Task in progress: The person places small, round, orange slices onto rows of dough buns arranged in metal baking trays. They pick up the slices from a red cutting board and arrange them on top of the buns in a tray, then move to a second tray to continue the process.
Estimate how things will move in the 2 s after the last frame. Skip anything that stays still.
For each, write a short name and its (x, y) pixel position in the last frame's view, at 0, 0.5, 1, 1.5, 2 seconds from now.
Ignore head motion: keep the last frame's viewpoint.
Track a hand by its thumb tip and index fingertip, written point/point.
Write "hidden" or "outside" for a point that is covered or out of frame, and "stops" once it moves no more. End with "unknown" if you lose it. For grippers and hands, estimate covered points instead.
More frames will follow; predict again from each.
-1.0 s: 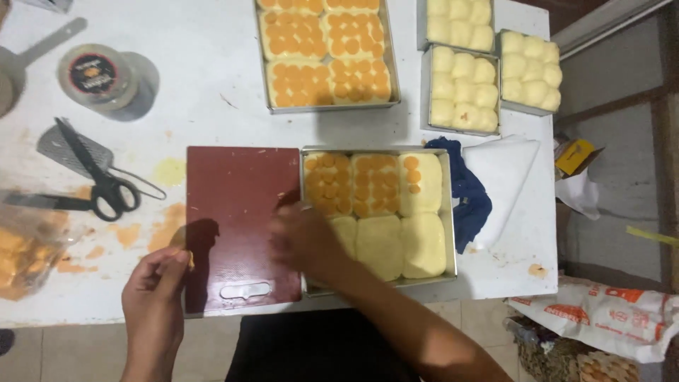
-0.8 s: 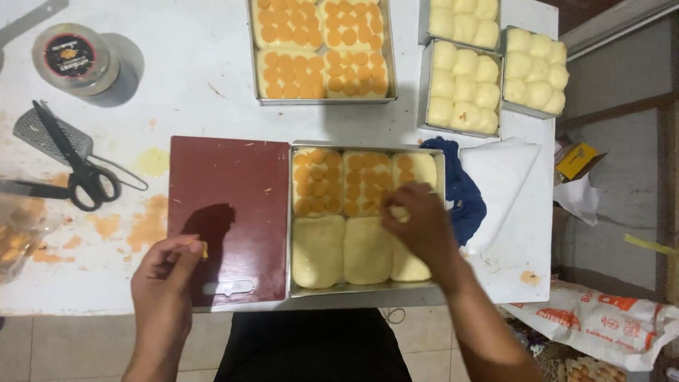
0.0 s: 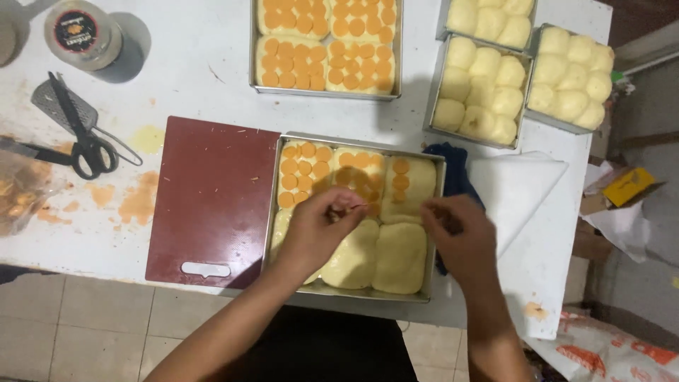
small orange sausage slice: (361, 207) (400, 215) (432, 210) (416, 203) (395, 201)
left hand: (370, 214)/(363, 204) (412, 220)/(401, 212) (388, 203)/(385, 205) (387, 201)/(386, 196) (349, 241)/(346, 234)
right hand: (420, 211)/(425, 205) (398, 226)/(403, 211) (433, 213)/(433, 207) (422, 205)/(420, 202) (404, 205)/(401, 202)

